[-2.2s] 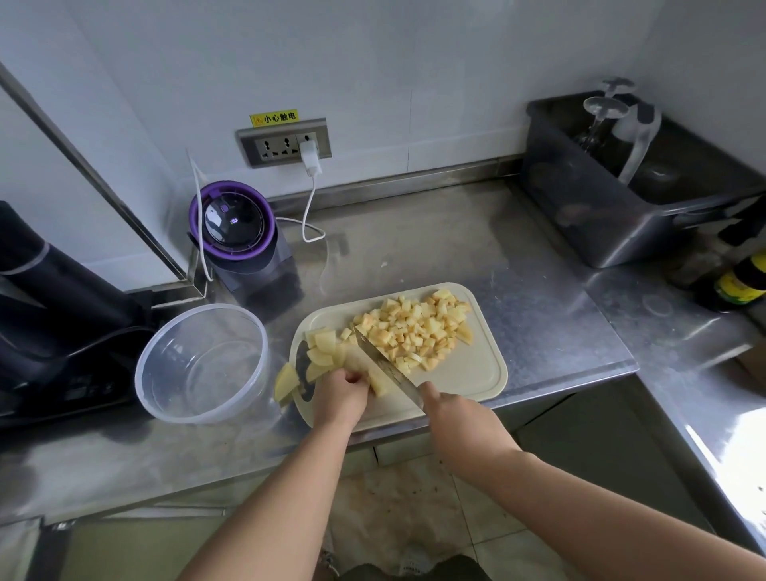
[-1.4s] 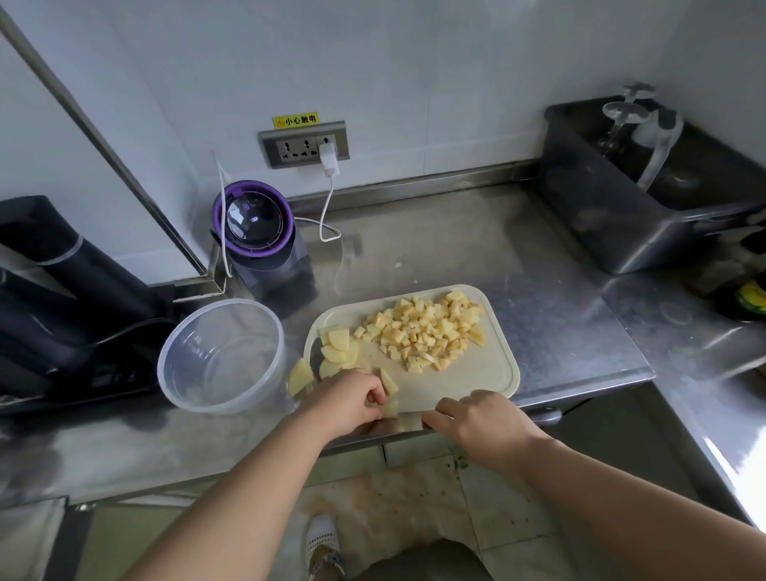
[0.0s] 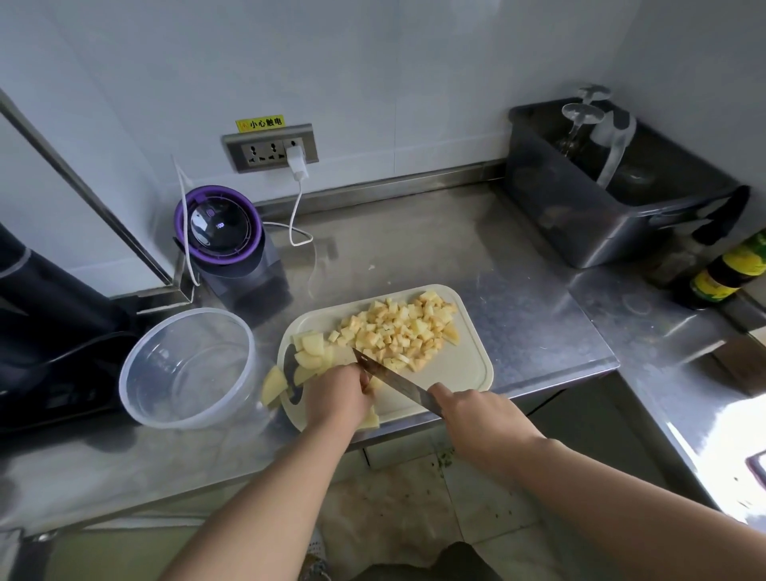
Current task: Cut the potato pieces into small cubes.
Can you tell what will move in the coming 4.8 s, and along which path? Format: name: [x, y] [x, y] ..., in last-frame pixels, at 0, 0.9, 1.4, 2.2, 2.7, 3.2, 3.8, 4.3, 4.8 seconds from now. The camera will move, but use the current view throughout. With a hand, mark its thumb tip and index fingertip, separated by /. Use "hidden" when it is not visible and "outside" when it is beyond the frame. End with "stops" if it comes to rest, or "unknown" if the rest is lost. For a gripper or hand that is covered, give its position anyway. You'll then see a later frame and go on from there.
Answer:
steel kitchen knife: [413, 392] [432, 382] [421, 386] [412, 388] [403, 387] [392, 390] [388, 393] [387, 400] [405, 384]
small bunch of potato strips: [370, 381] [379, 364] hidden hidden hidden hidden hidden hidden hidden
small bunch of potato strips: [370, 419] [370, 419] [361, 418] [373, 382] [370, 383] [364, 384] [364, 387] [358, 390] [372, 379]
left hand: [368, 380]/[366, 381] [372, 361]/[370, 356] [367, 426]/[364, 391] [368, 388]/[359, 368] [368, 387]/[363, 375] [366, 387]/[364, 378] [363, 388]/[360, 383] [359, 387]/[354, 378] [363, 376]/[358, 370]
right hand: [467, 410]/[438, 396] [474, 405]/[459, 399] [461, 402]/[448, 401] [462, 415]/[435, 398] [456, 416]/[428, 399] [440, 424]/[413, 400] [444, 427]/[413, 406] [434, 435]/[408, 404] [443, 410]/[429, 400]

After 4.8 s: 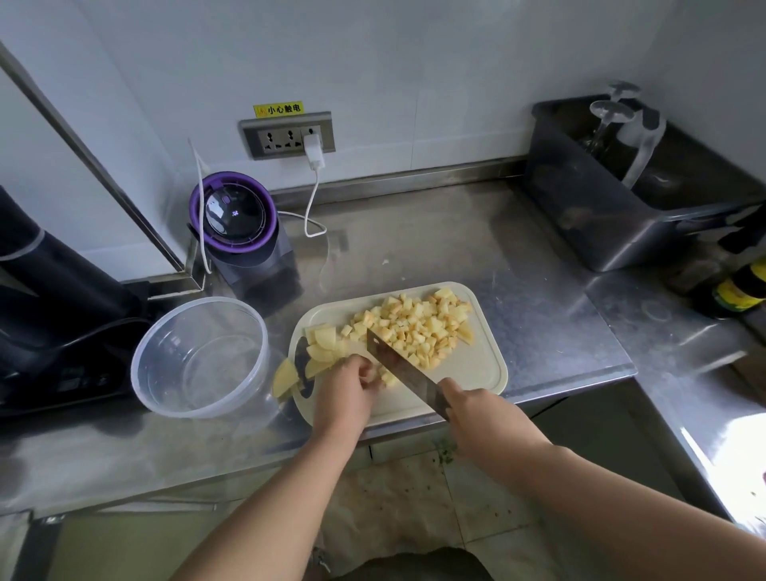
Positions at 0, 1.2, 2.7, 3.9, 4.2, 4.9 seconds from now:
steel kitchen knife: [420, 383] [421, 383] [426, 399] [426, 398] [411, 396] [409, 394]
stack of potato wedges: [285, 379] [355, 396] [380, 375] [375, 383] [379, 384] [383, 386]
left hand: [376, 373]/[371, 366] [362, 401]/[366, 362] [372, 379]/[372, 363] [378, 389]/[372, 377] [371, 380]/[375, 379] [382, 385]/[383, 384]
right hand: [458, 411]/[444, 401] [460, 404]/[444, 397] [480, 433]/[460, 424] [475, 425]/[451, 413] [465, 435]/[436, 413] [467, 438]/[433, 408]

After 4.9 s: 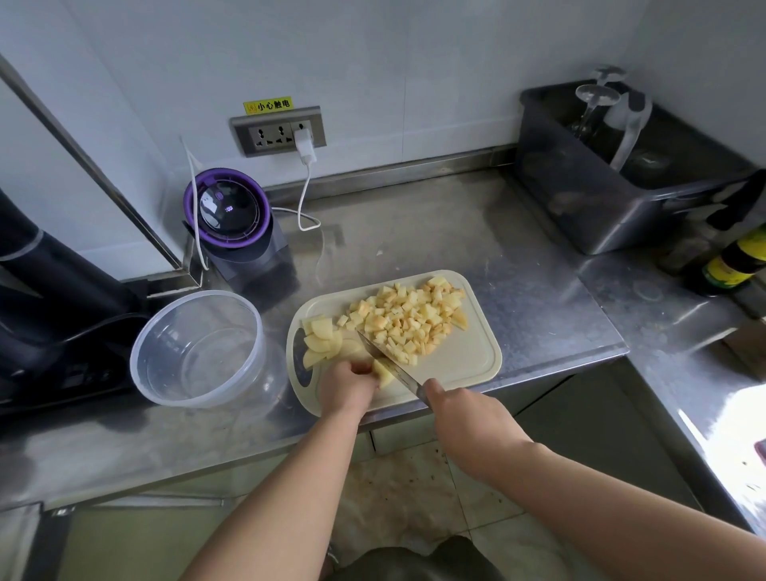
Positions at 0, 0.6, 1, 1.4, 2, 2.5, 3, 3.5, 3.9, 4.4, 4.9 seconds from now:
steel kitchen knife: [405, 377] [402, 380] [406, 378] [403, 387] [402, 387] [429, 353] [453, 337] [461, 337] [457, 330] [449, 325] [435, 347]
left hand: [379, 371]/[380, 371] [376, 370]/[382, 367] [373, 369]/[373, 366] [372, 374]/[375, 374] [373, 372]/[377, 368] [325, 321]/[333, 315] [386, 315]/[414, 306] [397, 312]/[432, 314] [355, 294]/[376, 280] [376, 368]/[395, 348] [395, 371]/[377, 359]
right hand: [462, 417]/[428, 391] [455, 416]/[422, 385] [465, 417]/[432, 391] [459, 422]/[430, 397] [456, 425]/[425, 392] [484, 372]/[448, 343] [498, 349]/[465, 328] [505, 349]/[474, 333] [505, 345]/[473, 320] [501, 346]/[468, 317] [481, 367]/[450, 340]

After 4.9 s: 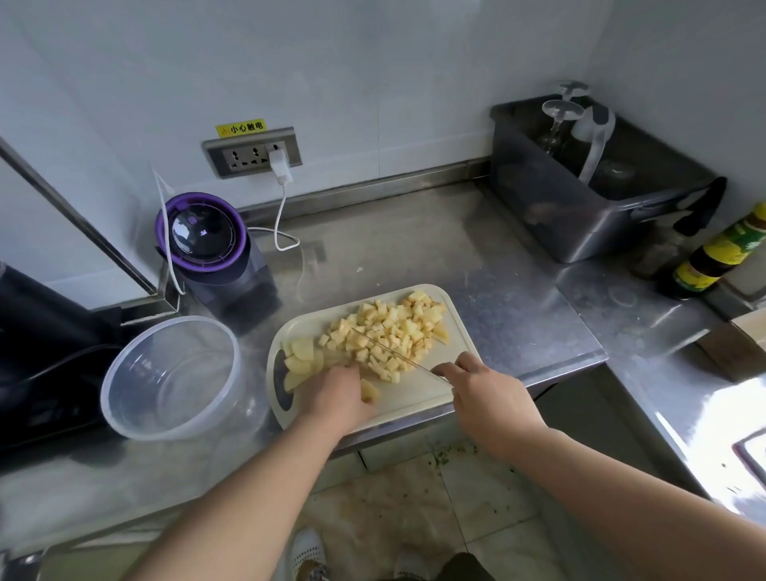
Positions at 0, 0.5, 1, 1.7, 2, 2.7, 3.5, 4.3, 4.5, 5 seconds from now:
steel kitchen knife: [415, 364] [401, 399] [392, 399] [414, 381] [410, 384] [413, 382] [399, 396] [396, 397] [389, 405] [384, 412]
stack of potato wedges: [367, 391] [361, 394] [358, 391] [367, 388] [370, 385] [375, 383] [359, 393] [356, 394] [352, 396] [348, 396]
left hand: [377, 391]/[359, 379] [361, 392]/[351, 390] [360, 391]/[349, 388] [360, 394]/[357, 371] [363, 389]/[357, 376] [368, 387]/[370, 374] [355, 395]/[353, 389] [349, 396]/[348, 380] [346, 399]/[346, 393] [347, 397]/[342, 390]
right hand: [461, 383]/[431, 357] [459, 423]/[430, 412] [453, 426]/[422, 412] [451, 402]/[448, 403] [444, 405]/[443, 405] [450, 403]/[446, 401] [445, 417]/[429, 407] [447, 420]/[427, 411] [447, 430]/[418, 413] [441, 439]/[411, 422]

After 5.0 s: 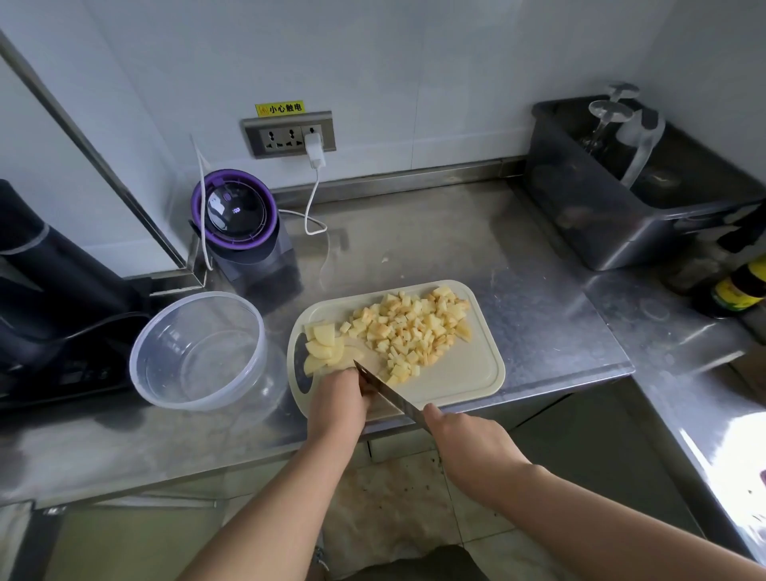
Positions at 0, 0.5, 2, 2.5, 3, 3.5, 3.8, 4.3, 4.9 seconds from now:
steel kitchen knife: [403, 404] [445, 374] [421, 346] [420, 356] [423, 359] [425, 363] [422, 361] [420, 351] [421, 347]
stack of potato wedges: [367, 385] [402, 363] hidden hidden hidden hidden hidden hidden hidden
rounded potato slice: hidden [323, 333] [331, 344] [364, 396] stops
squarish potato slice: hidden hidden [328, 336] [347, 373] [352, 375] [355, 394] stops
left hand: [365, 385]/[361, 378] [397, 362]/[393, 357] [322, 340]/[322, 315] [343, 371]/[345, 359] [349, 369]/[351, 357] [348, 393]/[350, 373] [358, 391]/[363, 363] [323, 329]/[321, 317] [331, 330]/[335, 326]
right hand: [459, 436]/[429, 416] [494, 400]/[478, 395] [447, 358]/[445, 361] [448, 371]/[451, 374] [448, 375]/[451, 374] [452, 378]/[455, 376] [448, 377]/[449, 375] [446, 364]/[447, 366] [449, 362]/[450, 365]

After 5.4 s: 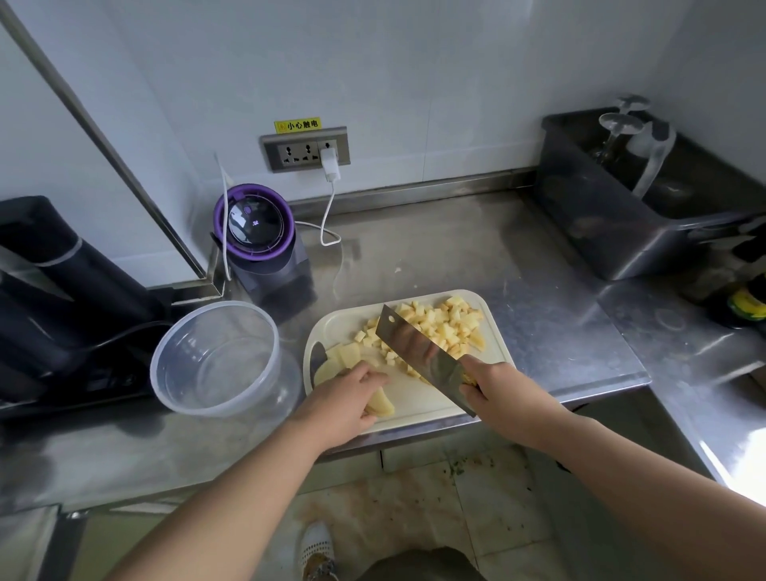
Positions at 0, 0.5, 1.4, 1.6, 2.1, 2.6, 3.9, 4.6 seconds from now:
steel kitchen knife: [436, 364] [443, 370] [426, 397] [426, 398] [425, 397] [418, 397] [412, 401] [437, 379]
rounded potato slice: [382, 405] [388, 392] [388, 385] [389, 386] [390, 386] [391, 388] [384, 390] [391, 387]
squarish potato slice: [378, 399] [385, 388] [385, 381] [385, 382] [386, 382] [388, 384] [381, 387] [377, 373]
left hand: [379, 409]/[390, 376] [387, 398]/[394, 375] [383, 389]/[380, 373] [387, 387]/[378, 372] [391, 390]/[381, 376] [378, 382]/[379, 379] [370, 385]/[372, 379] [374, 379]/[372, 361]
right hand: [464, 380]/[468, 380] [471, 387]/[475, 389] [468, 424]/[451, 420] [472, 428]/[451, 419] [478, 430]/[454, 419] [476, 433]/[445, 414] [466, 438]/[438, 416] [474, 411]/[469, 408]

